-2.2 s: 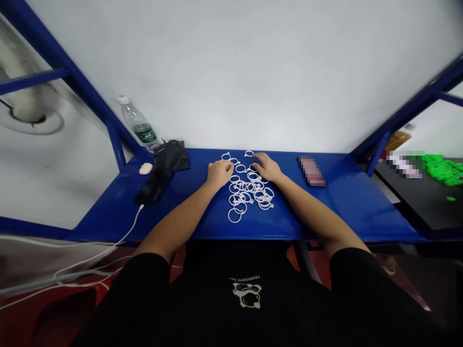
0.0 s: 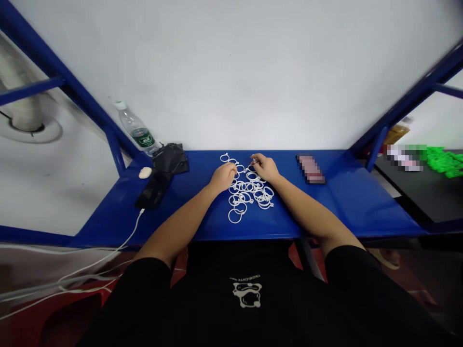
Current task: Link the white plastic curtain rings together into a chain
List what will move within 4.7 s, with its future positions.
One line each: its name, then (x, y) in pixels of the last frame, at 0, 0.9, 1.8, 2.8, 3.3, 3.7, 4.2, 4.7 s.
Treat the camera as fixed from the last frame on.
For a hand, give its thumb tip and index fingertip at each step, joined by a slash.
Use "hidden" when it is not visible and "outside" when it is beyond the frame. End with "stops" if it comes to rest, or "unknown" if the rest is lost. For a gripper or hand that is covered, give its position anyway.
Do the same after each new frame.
left hand: (230, 171)/(236, 175) (237, 167)/(237, 160) (232, 169)/(238, 165) (235, 169)/(240, 167) stops

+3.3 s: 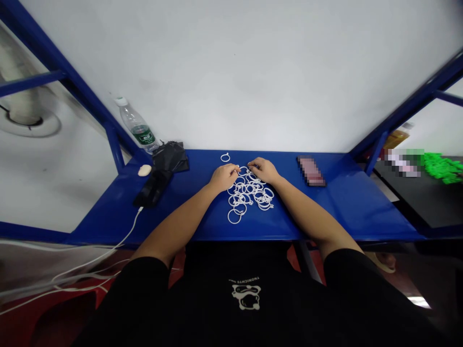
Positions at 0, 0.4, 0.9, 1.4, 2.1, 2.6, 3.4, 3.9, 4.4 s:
white plastic ring: (225, 157) (225, 157) (225, 157) (225, 157) (230, 169) (229, 166) (231, 166) (232, 165) (236, 169)
left hand: (234, 171)/(241, 171) (231, 170)/(239, 172) (232, 170)/(239, 172) (238, 171)/(240, 171) (229, 169)/(230, 170) (230, 165)/(234, 163) (232, 164)/(236, 163) (229, 169)/(235, 171) (229, 169)/(236, 174)

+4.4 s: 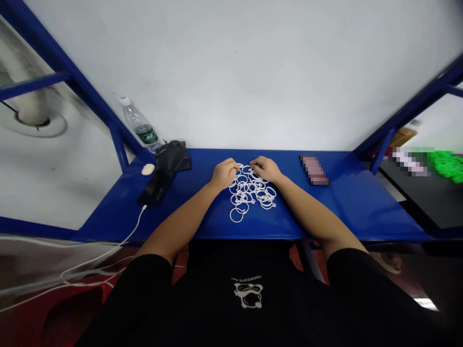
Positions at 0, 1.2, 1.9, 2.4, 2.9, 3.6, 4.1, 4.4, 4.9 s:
pile of white plastic rings: (251, 190) (252, 191) (253, 181) (249, 175) (247, 173) (247, 170) (249, 169) (247, 163) (247, 163)
left hand: (232, 168)/(238, 172) (248, 212)/(253, 176) (248, 179)/(238, 159) (245, 172)/(233, 158) (247, 178)/(238, 159) (251, 187)/(248, 162) (248, 182)/(246, 164) (249, 176)/(249, 165) (252, 176)/(255, 174)
right hand: (253, 166)/(249, 165) (254, 165)/(250, 161) (253, 166)/(251, 162) (261, 208)/(247, 175) (249, 186)/(247, 165) (252, 187)/(251, 163) (260, 166)/(256, 165) (265, 159)/(263, 169) (254, 169)/(253, 171)

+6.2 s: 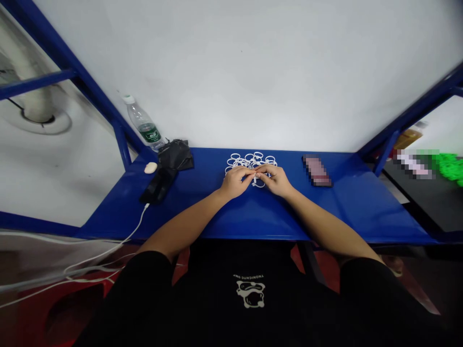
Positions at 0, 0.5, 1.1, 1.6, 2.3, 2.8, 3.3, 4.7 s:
white plastic ring: (259, 182) (257, 188) (256, 195) stops
white plastic ring: hidden hidden hidden hidden (259, 179) (264, 202) stops
white plastic ring: hidden hidden hidden hidden hidden hidden (278, 182) (263, 176)
left hand: (255, 174)/(255, 174) (253, 175)/(253, 174) (249, 182)/(251, 176) (254, 178)/(253, 177) (254, 176)/(252, 178) (247, 179)/(249, 175) (245, 174)/(247, 170) (252, 177)/(252, 176)
right hand: (256, 174)/(254, 177) (255, 177)/(255, 180) (256, 185)/(251, 184) (256, 176)/(252, 175) (256, 175)/(254, 177) (263, 173)/(264, 175) (273, 177)/(277, 179) (259, 175)/(260, 179)

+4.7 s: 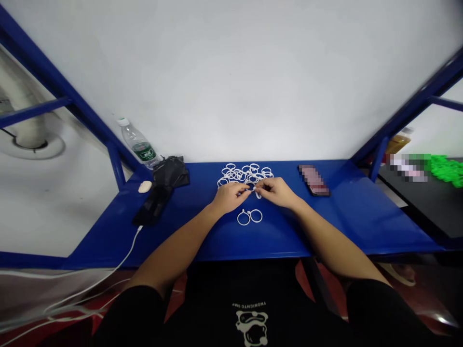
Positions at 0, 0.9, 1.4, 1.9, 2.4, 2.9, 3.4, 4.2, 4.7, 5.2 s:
white plastic ring: (258, 193) (262, 224) stops
white plastic ring: hidden hidden hidden (261, 188) (251, 189) (251, 194) (251, 199) (253, 209) stops
white plastic ring: hidden hidden hidden hidden hidden hidden hidden (261, 187) (252, 190) (257, 204)
left hand: (249, 191)/(249, 190) (239, 183)/(240, 183) (261, 214)/(261, 211) (254, 199)/(254, 198) (250, 189)/(251, 188) (251, 190)/(249, 191) (260, 209)/(261, 208) (251, 196)/(252, 193) (250, 190)/(250, 191) (254, 198)/(250, 198)
right hand: (255, 189)/(256, 192) (256, 192)/(260, 193) (272, 186)/(265, 186) (263, 194)/(264, 195) (253, 190)/(251, 189) (254, 191)/(252, 193) (270, 179)/(263, 175) (264, 188)/(256, 187) (253, 190)/(250, 191) (255, 192)/(254, 193)

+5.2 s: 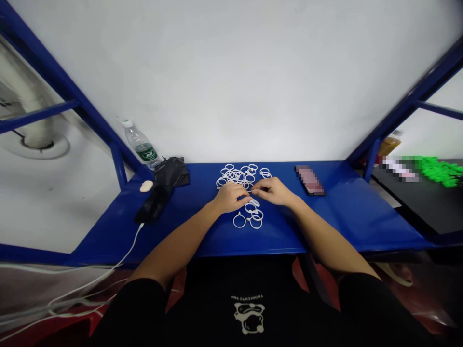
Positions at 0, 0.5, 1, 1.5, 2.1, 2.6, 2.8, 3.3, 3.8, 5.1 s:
white plastic ring: hidden (265, 185) (254, 187) (250, 190) (247, 202) (246, 205) (246, 206) stops
white plastic ring: hidden hidden (264, 172) (264, 172) (264, 172) (263, 172) (262, 175) (256, 179) (247, 184) hidden
left hand: (252, 197)/(249, 197) (259, 212)/(258, 210) (250, 193)/(252, 185) (250, 191)/(251, 188) (252, 196)/(249, 198) (256, 206)/(258, 208) (254, 203)/(256, 204) (249, 193)/(251, 181) (244, 186)/(245, 179) (249, 188)/(248, 186)
right hand: (253, 191)/(252, 192) (272, 176)/(264, 173) (261, 185)/(256, 184) (253, 192)/(251, 192) (252, 198)/(251, 198) (272, 178)/(263, 175) (264, 181)/(262, 180) (258, 182)/(257, 181) (249, 195)/(244, 190) (260, 177)/(256, 173)

